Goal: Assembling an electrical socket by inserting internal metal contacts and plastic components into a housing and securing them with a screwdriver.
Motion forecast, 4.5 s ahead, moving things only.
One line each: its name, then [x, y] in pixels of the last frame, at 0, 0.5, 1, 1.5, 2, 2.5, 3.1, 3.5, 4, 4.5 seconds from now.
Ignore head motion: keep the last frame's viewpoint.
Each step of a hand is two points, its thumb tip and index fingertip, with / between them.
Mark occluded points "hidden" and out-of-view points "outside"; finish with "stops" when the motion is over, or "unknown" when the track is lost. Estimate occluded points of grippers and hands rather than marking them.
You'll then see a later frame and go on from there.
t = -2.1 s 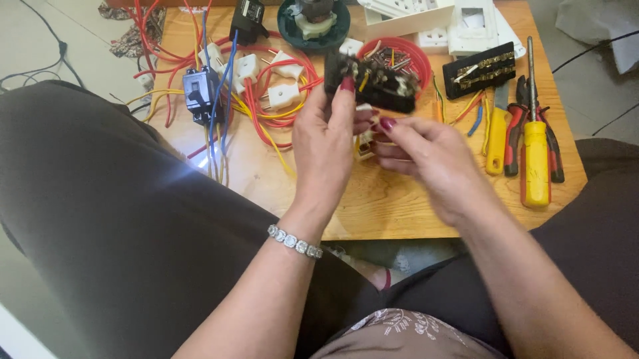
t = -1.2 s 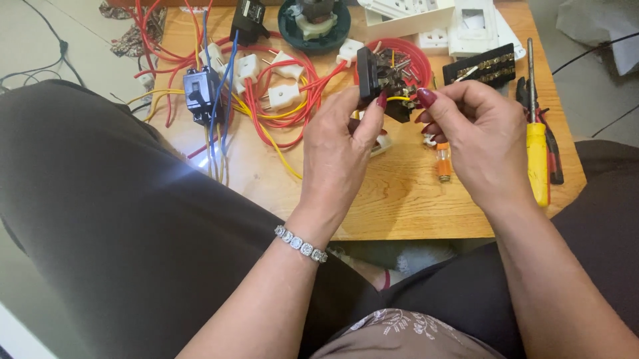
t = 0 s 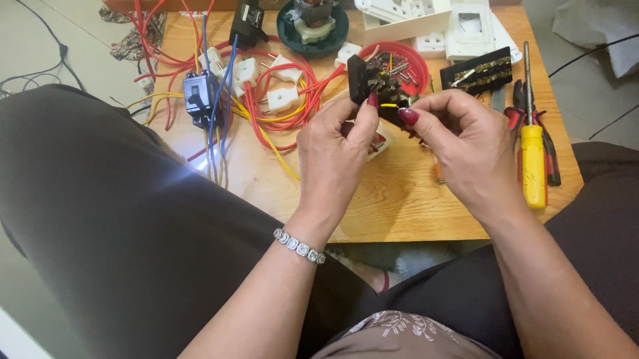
black socket plate with metal contacts: [381, 91] [385, 90] [380, 105] [375, 105] [397, 102] [398, 110] [401, 113] [391, 106] [384, 105] [381, 107]
left hand: [372, 106]/[375, 115] [379, 113]/[380, 115] [370, 118]/[375, 125] [371, 117]/[375, 121] [387, 125]/[388, 121] [390, 131]/[388, 129] [393, 133]/[391, 139] [387, 124]/[391, 133] [387, 120]/[392, 128] [384, 121]/[391, 135]
right hand: [414, 118]/[410, 115] [417, 116]/[412, 111] [408, 122]/[407, 119] [409, 132]/[403, 127] [422, 116]/[419, 116] [421, 111]/[420, 111] [421, 109]/[423, 109] [417, 107]/[420, 107] [411, 102]/[414, 102] [411, 101]/[412, 108]

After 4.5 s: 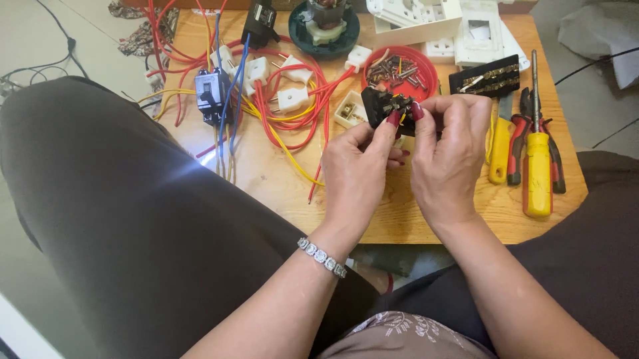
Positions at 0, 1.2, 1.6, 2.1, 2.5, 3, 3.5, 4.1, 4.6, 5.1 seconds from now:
black socket plate with metal contacts: [389, 111] [387, 112] [376, 106] [383, 91] [393, 95] [398, 104] [394, 107] [387, 105] [378, 99] [395, 107]
small orange tester screwdriver: [447, 170] [447, 170] [472, 160] [474, 125] [473, 125] [482, 130] [451, 109] [426, 109] [415, 104] [511, 83]
small crumpled white wad: [437, 143] [437, 143] [470, 134] [446, 179] stops
left hand: [392, 124]/[399, 139] [363, 114]/[376, 132] [356, 113]/[368, 125] [378, 114]/[375, 110] [387, 120]/[383, 119] [391, 131]/[391, 121] [385, 125]/[386, 125] [384, 123]/[387, 131] [381, 115]/[383, 123] [363, 113]/[376, 125]
right hand: [419, 105]/[421, 112] [438, 143]/[465, 141] [469, 148]/[459, 143] [468, 133]/[458, 126] [467, 131]/[460, 121] [464, 144]/[463, 123] [420, 122]/[419, 105] [416, 113]/[418, 103] [410, 112]/[415, 110] [473, 82]/[468, 81]

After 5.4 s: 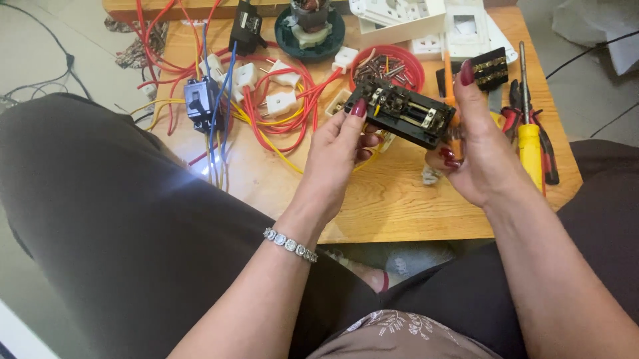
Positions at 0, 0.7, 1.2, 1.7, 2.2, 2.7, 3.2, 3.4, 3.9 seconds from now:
black socket plate with metal contacts: [400, 113] [381, 102] [379, 99] [380, 100] [380, 101] [381, 97] [374, 103] [372, 107] [365, 106]
small orange tester screwdriver: [450, 100] [444, 95] [442, 93] [442, 94] [441, 98] [441, 101] [433, 106] [429, 109] [422, 112]
left hand: [355, 112]/[371, 120] [363, 114]/[355, 103] [359, 109]/[356, 98] [360, 112]/[356, 95] [356, 107]/[361, 95] [363, 109]/[360, 87] [355, 106]/[358, 92] [354, 108]/[357, 95] [341, 102]/[346, 93]
right hand: [453, 80]/[430, 105] [416, 105]/[415, 107] [410, 108]/[413, 103] [411, 104]/[410, 105] [404, 102]/[409, 103] [405, 101]/[408, 106] [399, 109]/[403, 119] [394, 111]/[399, 122] [385, 115]/[389, 118]

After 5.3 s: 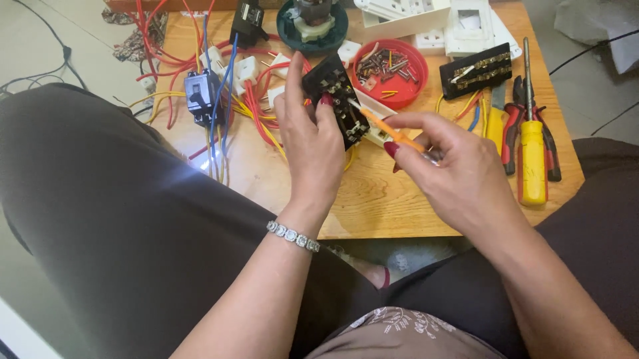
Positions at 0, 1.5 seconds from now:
black socket plate with metal contacts: [336, 101] [355, 96]
small orange tester screwdriver: [397, 137] [413, 142]
left hand: [322, 105]/[298, 55] [343, 111]/[333, 49]
right hand: [397, 151]/[388, 127] [407, 152]/[411, 148]

